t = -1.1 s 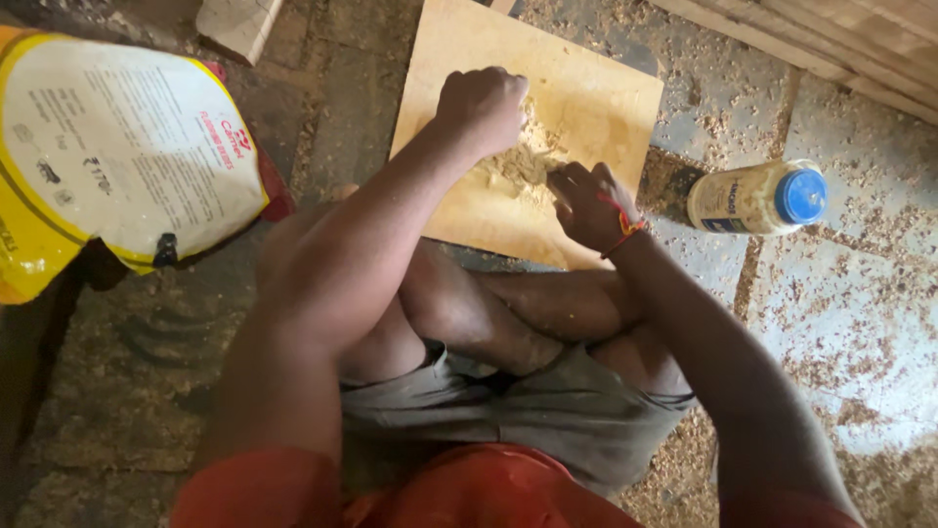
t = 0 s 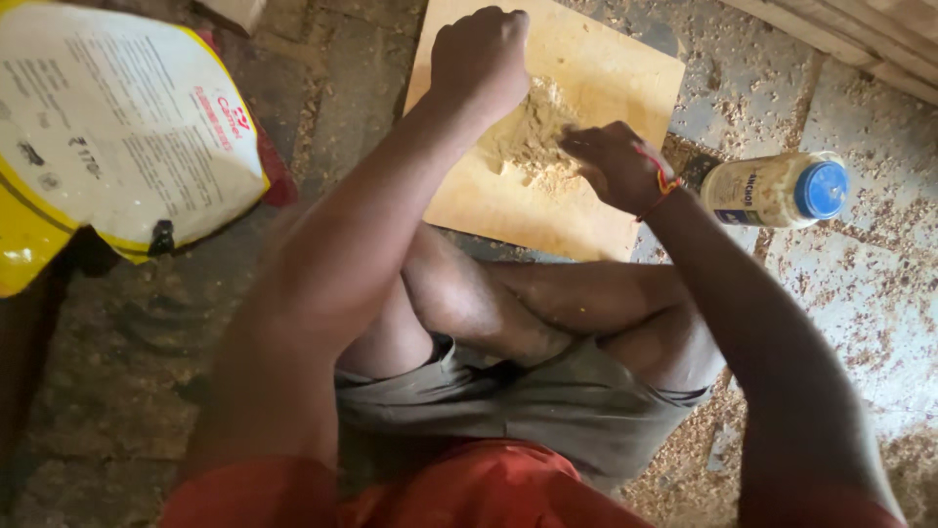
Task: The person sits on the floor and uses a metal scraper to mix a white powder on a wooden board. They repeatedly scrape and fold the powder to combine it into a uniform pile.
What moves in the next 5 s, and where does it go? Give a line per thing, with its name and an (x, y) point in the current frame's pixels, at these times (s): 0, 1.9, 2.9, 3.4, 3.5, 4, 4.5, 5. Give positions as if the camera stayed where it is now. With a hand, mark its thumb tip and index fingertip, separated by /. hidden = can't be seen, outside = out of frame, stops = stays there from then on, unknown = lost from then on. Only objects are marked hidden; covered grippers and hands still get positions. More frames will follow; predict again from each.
metal scraper: (569, 139) (594, 141) (588, 123) (576, 116) (566, 91) (551, 100) (575, 150) (520, 137)
pile of beige powder putty: (536, 135) (549, 147) (547, 135) (547, 133) (548, 137) (549, 148) (543, 121) (543, 110)
left hand: (499, 55)/(507, 44) (537, 58)/(540, 43) (534, 74)/(522, 57) (538, 64)/outside (546, 54)/outside (543, 51)/outside (538, 58)/outside (536, 59)/outside
right hand: (578, 170)/(559, 140) (604, 120)/(582, 139) (591, 140)/(591, 136) (585, 129)/(594, 117) (578, 109)/(588, 100) (575, 112)/(576, 117) (578, 177)/(567, 150) (527, 170)/(533, 173)

